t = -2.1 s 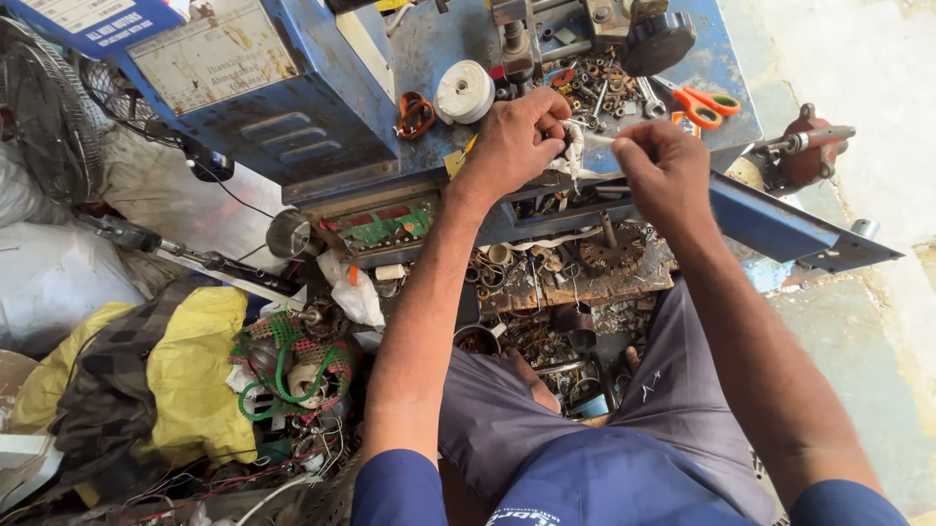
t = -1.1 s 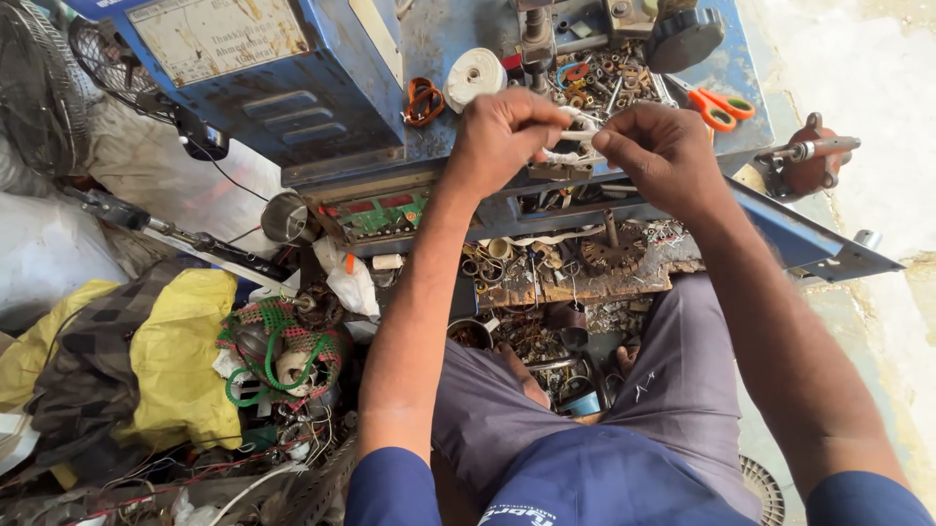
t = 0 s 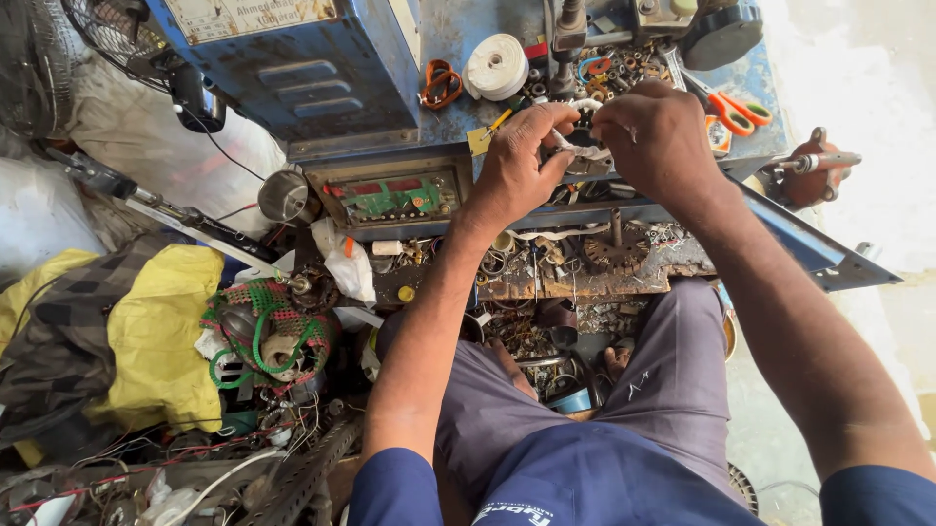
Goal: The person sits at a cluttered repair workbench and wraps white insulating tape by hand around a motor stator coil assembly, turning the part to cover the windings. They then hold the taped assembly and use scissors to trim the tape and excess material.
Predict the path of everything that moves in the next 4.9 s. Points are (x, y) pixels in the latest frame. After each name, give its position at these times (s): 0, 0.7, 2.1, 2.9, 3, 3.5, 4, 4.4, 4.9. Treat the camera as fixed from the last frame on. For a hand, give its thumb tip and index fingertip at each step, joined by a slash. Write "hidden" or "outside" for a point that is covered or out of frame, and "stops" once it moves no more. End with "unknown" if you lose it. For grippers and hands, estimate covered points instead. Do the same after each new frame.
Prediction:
strip of white tape: (576, 148) (580, 144) (576, 145) (582, 144) (581, 145) (582, 146) (584, 148) (592, 181) (596, 183)
left hand: (573, 156)/(574, 114) (573, 149)/(567, 100) (576, 158)/(560, 141) (588, 149)/(565, 115) (586, 149)/(568, 123) (586, 157)/(564, 138) (578, 148)/(549, 127) (599, 211)/(574, 182) (604, 202)/(600, 205)
right hand: (607, 123)/(602, 119) (584, 159)/(582, 119) (577, 143)/(569, 117) (575, 142)/(565, 123) (574, 142)/(564, 122) (577, 142)/(571, 115) (573, 144)/(570, 119) (576, 137)/(567, 118) (595, 162)/(618, 145)

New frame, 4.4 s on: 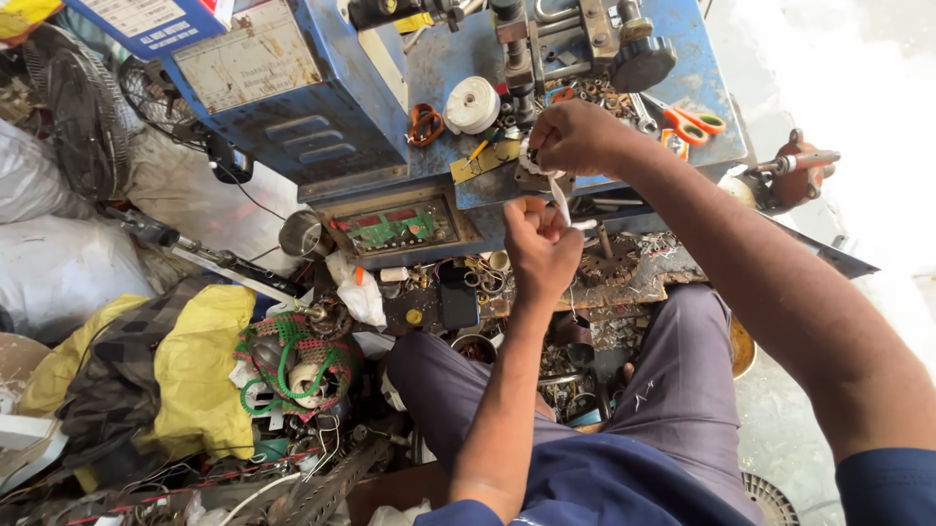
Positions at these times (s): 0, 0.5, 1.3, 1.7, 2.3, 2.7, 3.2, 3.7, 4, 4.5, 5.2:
motor stator with white-taped coils: (541, 158) (543, 150) (560, 154) (570, 158) (557, 149) (555, 148) (549, 152) (547, 155) (543, 153) (543, 160) (548, 165)
strip of white tape: (560, 202) (565, 203) (558, 188) (571, 181) (566, 183) (567, 185) (573, 173) (570, 174) (564, 169) (578, 163) (556, 184)
left hand: (570, 228)/(544, 204) (576, 220)/(572, 223) (553, 150)/(559, 145) (562, 145)/(564, 141) (559, 165)/(565, 162) (559, 159)/(571, 157) (567, 168)/(565, 154) (550, 168)/(546, 149) (561, 179)/(552, 161) (572, 195)/(574, 175) (534, 147)/(540, 139)
right hand: (544, 164)/(536, 147) (560, 185)/(580, 168) (556, 202)/(585, 170) (584, 191)/(594, 158) (572, 195)/(580, 170) (573, 193)/(580, 154) (582, 167)/(591, 167) (577, 177)/(577, 159) (569, 183)/(552, 163) (568, 187)/(564, 182) (567, 205)/(579, 205)

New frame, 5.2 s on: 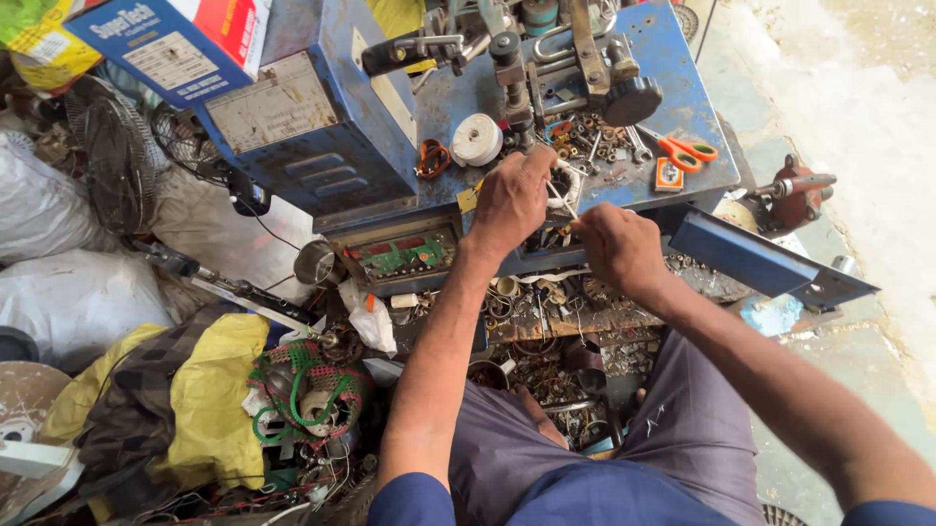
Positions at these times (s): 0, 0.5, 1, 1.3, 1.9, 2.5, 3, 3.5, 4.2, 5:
motor stator with white-taped coils: (557, 187) (563, 182) (560, 180) (558, 174) (566, 177) (582, 176) (590, 176) (587, 174) (574, 175) (558, 178)
strip of white tape: (565, 205) (584, 204) (564, 198) (581, 190) (579, 190) (585, 175) (591, 180) (582, 185) (577, 201) (568, 211)
left hand: (543, 171)/(548, 162) (562, 179)/(558, 180) (554, 172)/(550, 172) (571, 196)/(577, 188) (566, 183)/(572, 171) (578, 178)/(579, 162) (587, 176)/(583, 167) (576, 182)/(583, 163) (559, 172)/(568, 159) (552, 145)/(539, 154)
right hand: (575, 224)/(588, 224) (604, 192)/(613, 201) (569, 213)/(574, 212) (585, 187)/(583, 194) (574, 198)/(566, 203) (589, 186)/(601, 192) (595, 186)/(592, 193) (589, 189)/(587, 191) (588, 213)/(588, 213) (572, 221)/(584, 229)

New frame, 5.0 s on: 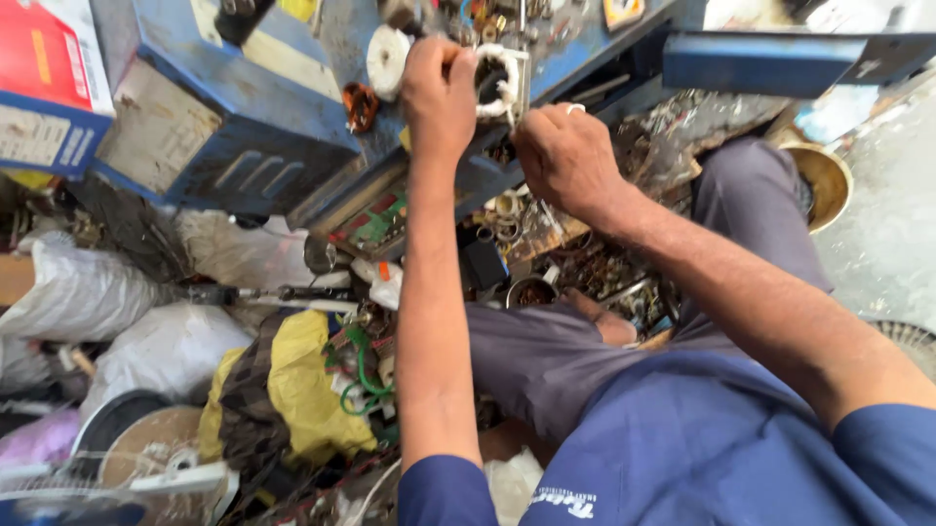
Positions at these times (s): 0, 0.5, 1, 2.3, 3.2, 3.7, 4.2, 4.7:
motor stator with white-taped coils: (493, 83) (494, 85) (492, 88) (492, 70) (467, 99) (467, 99) (467, 99) (475, 82)
orange-handled scissors: hidden hidden hidden (537, 109) (540, 108) (529, 118) (537, 92) outside
strip of white tape: (513, 120) (551, 142) (551, 142) (544, 152) hidden hidden (523, 135) (399, 126)
left hand: (467, 47)/(457, 63) (509, 87)/(492, 99) (498, 86)/(492, 92) (539, 80)/(519, 87) (505, 128)/(503, 124) (510, 139)/(505, 122) (495, 150)/(493, 145) (536, 113)/(481, 83)

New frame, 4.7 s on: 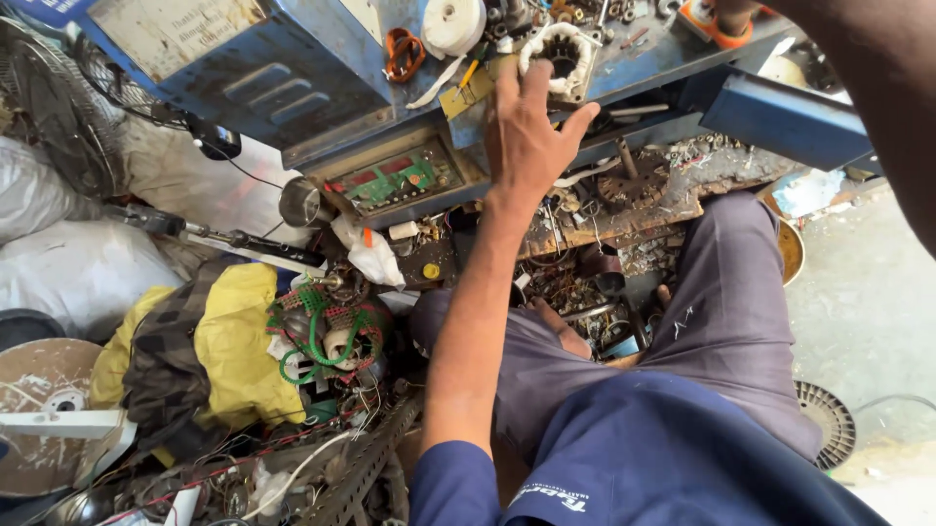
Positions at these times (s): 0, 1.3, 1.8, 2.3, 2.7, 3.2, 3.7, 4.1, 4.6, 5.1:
motor stator with white-taped coils: (557, 61) (581, 362) (568, 351) (572, 357) (583, 351) (593, 360) (591, 353) (594, 343) (614, 345) (607, 359)
orange-handled scissors: (746, 6) hidden hidden hidden (695, 74) stops
left hand: (593, 112)/(547, 69) (562, 348)/(557, 323) (522, 346)/(532, 322) (525, 354)/(526, 317) (534, 348)/(534, 312) (548, 357)/(543, 318) (538, 351)/(540, 313) (542, 346)/(542, 310) (547, 362)/(543, 324) (500, 406)/(480, 367)
right hand: (727, 35)/(748, 11) (595, 331)/(570, 296) (578, 320)/(558, 290) (579, 324)/(552, 285) (583, 323)/(556, 280) (619, 363)/(562, 297) (599, 329)/(558, 289) (590, 317)/(561, 284) (613, 309)/(568, 292) (634, 349)/(570, 308)

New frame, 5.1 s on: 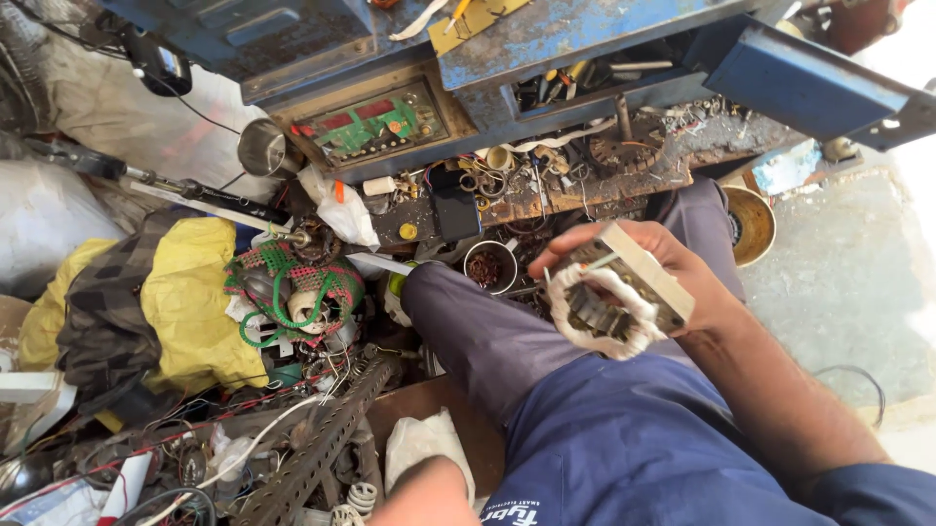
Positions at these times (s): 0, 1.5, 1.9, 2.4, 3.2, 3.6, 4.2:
motor stator with white-taped coils: (614, 295) (683, 223) (730, 254) (679, 270) (640, 280) (630, 286) (632, 284)
small yellow-handled cutter: (461, 9) (461, 9) (484, 78) (516, 172) (565, 235) (590, 267) (579, 255)
left hand: (490, 346)/(469, 301) (427, 140)/(417, 121) outside (519, 179)/(505, 140) (593, 305)/(612, 272) (590, 275)/(595, 253) (576, 280)/(574, 259)
right hand: (636, 291)/(565, 248) (677, 213)/(640, 191) (714, 244)/(702, 207) (682, 252)/(643, 218) (637, 264)/(609, 235) (631, 275)/(602, 243) (622, 272)/(597, 239)

